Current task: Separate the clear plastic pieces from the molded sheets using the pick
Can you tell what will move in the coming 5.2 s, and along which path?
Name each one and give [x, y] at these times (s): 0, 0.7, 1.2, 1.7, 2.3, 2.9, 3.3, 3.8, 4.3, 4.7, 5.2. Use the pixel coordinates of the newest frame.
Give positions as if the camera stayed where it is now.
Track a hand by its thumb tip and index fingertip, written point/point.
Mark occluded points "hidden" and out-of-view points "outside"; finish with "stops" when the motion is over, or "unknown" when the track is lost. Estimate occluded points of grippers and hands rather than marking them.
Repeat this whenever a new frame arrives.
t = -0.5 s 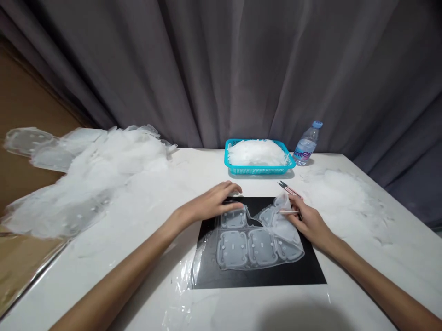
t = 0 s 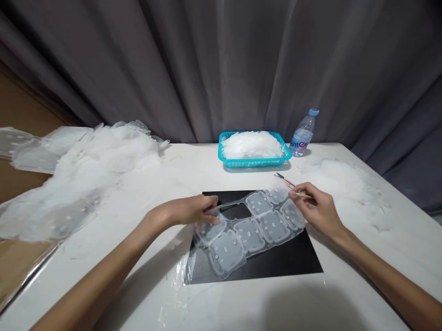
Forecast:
clear molded plastic sheet: [250, 230] [240, 239] [245, 247] [259, 246] stops
flat white pick: [303, 195] [257, 306] [297, 289] [281, 298] [296, 296] [275, 209] [273, 213] [271, 215] [272, 218] [274, 212] [272, 227]
clear square plastic piece: hidden [260, 195] [247, 198] [245, 200] stops
clear square plastic piece: hidden [280, 210] [271, 203] [270, 201] [266, 201] hidden hidden hidden hidden hidden hidden
left hand: [219, 221]/[207, 214] [245, 207]/[246, 200] [234, 221]/[252, 210] [246, 219]/[250, 208] [243, 227]/[242, 210] [245, 228]/[243, 204] stops
right hand: [291, 195]/[294, 197] [249, 271]/[239, 264] [273, 268]/[276, 273] [275, 305]/[279, 287] [275, 288]/[286, 285] [247, 209]/[247, 213] [250, 215]/[249, 217] [250, 217]/[248, 218] [251, 216]/[247, 218] [254, 214]/[252, 216] [250, 217]/[244, 215]

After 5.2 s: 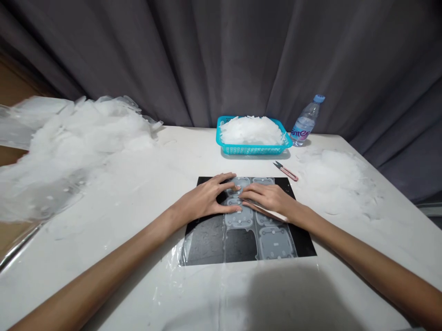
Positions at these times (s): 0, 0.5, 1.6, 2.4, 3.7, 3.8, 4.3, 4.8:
flat white pick: [268, 212] [270, 214] [297, 187] [270, 191] [267, 183] [264, 176] [245, 183] [260, 178]
clear square plastic piece: [239, 187] [237, 187] [231, 188] [234, 184] [240, 191] [240, 195] stops
clear square plastic piece: hidden hidden [258, 188] [258, 186] [268, 196] stops
left hand: [241, 210]/[238, 190] [239, 195]/[229, 203] [237, 189]/[240, 190] [243, 191]/[243, 192] [240, 192]/[239, 199] [241, 195]/[241, 195] [240, 202]/[240, 211] [236, 198]/[237, 198]
right hand: [246, 202]/[240, 200] [243, 201]/[239, 196] [262, 173]/[250, 180] [245, 199]/[254, 191] [251, 187]/[249, 179] [247, 180]/[244, 173] [245, 183]/[243, 186] [246, 181]/[248, 186]

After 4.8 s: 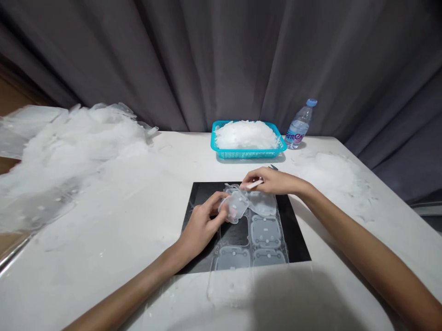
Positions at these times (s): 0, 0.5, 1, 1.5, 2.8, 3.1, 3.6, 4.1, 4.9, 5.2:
flat white pick: [254, 184] [249, 193] [259, 164] [265, 209] [256, 208] [253, 209] [273, 134] [250, 115] [282, 283] [300, 198]
clear square plastic piece: [235, 205] [235, 209] [232, 207] [233, 209] [227, 210] [226, 211] [253, 132] [241, 125] hidden hidden
clear square plastic piece: [262, 202] [262, 206] [262, 201] [262, 201] [262, 201] [262, 201] [262, 201] [262, 201] [252, 193] [255, 191]
left hand: [230, 205]/[231, 205] [234, 211]/[234, 221] [226, 202]/[227, 209] [226, 205]/[230, 208] [228, 210]/[223, 212] [229, 214]/[226, 212] [239, 230]/[247, 203] [239, 240]/[249, 212] [243, 278]/[249, 226] [254, 214]/[254, 200]
right hand: [241, 188]/[243, 192] [244, 195]/[240, 200] [255, 161]/[254, 164] [269, 209]/[268, 207] [237, 208]/[239, 203] [234, 208]/[236, 210] [258, 129]/[260, 133] [251, 112]/[252, 117] [263, 274]/[268, 268] [283, 187]/[266, 200]

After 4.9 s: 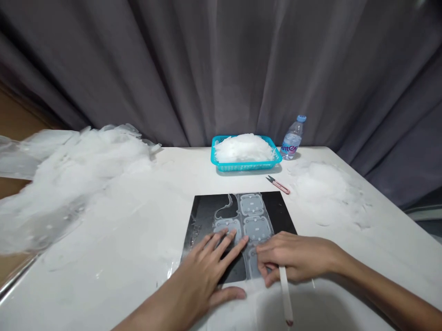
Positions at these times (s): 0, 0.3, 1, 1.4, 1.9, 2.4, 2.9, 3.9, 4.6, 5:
flat white pick: [285, 294] [297, 208] [288, 215] [285, 214] [288, 218] [291, 217] [292, 229] [274, 188] [261, 192] [254, 195]
left hand: [246, 290]/[250, 237] [255, 225]/[254, 211] [260, 227]/[256, 204] [260, 228]/[257, 203] [260, 229]/[257, 204] [260, 229]/[258, 204] [260, 226]/[252, 191] [248, 208]/[247, 202] [249, 208]/[247, 208] [250, 214]/[247, 219]
right hand: [266, 286]/[270, 280] [280, 198]/[266, 211] [266, 218]/[263, 217] [265, 217]/[262, 219] [267, 217]/[262, 219] [270, 217]/[266, 218] [262, 214]/[253, 212] [255, 182]/[253, 193] [247, 201]/[246, 197] [250, 191]/[246, 186]

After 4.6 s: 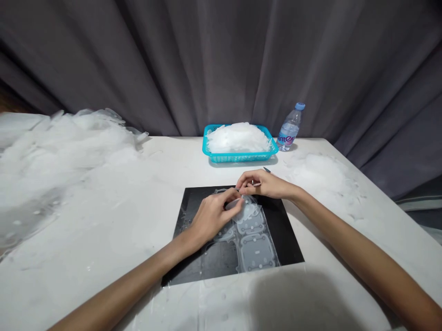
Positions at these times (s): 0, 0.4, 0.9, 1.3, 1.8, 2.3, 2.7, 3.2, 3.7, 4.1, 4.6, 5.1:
flat white pick: [255, 185] [247, 188] [256, 190] [257, 197] [259, 186] [266, 188] [264, 195] [262, 186] [269, 204] [271, 192] [274, 137] [262, 126]
clear square plastic piece: [242, 206] [239, 198] [238, 208] [239, 209] [241, 202] [235, 200] [235, 204] [240, 207] [240, 202] [244, 194] [251, 138] [251, 132]
left hand: [242, 201]/[240, 202] [243, 208]/[239, 213] [239, 201]/[235, 194] [244, 203]/[241, 204] [241, 199]/[241, 201] [242, 200]/[237, 195] [243, 201]/[241, 201] [245, 212]/[247, 210] [244, 205]/[244, 203] [241, 205]/[236, 198] [250, 236]/[248, 210] [248, 239]/[250, 207]
right hand: [239, 195]/[239, 191] [244, 184]/[239, 179] [243, 199]/[245, 201] [249, 203]/[247, 203] [251, 183]/[252, 186] [249, 196]/[244, 183] [248, 198]/[241, 185] [259, 179]/[255, 176] [252, 208]/[251, 204] [253, 187]/[255, 188] [258, 135]/[262, 138] [256, 130]/[259, 130]

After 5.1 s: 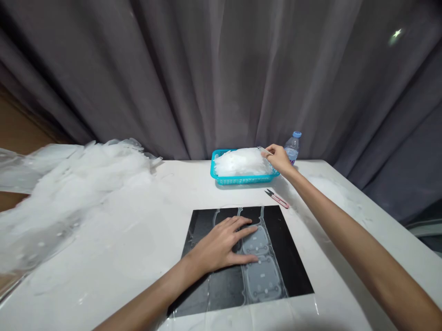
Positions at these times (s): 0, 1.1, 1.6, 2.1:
clear molded plastic sheet: [244, 272] [249, 283] [249, 279] [249, 279]
flat white pick: [267, 151] [295, 246] [295, 248] [294, 253]
right hand: [262, 154]/[264, 154] [272, 250]/[267, 249] [271, 250]/[267, 254] [272, 251]/[264, 253]

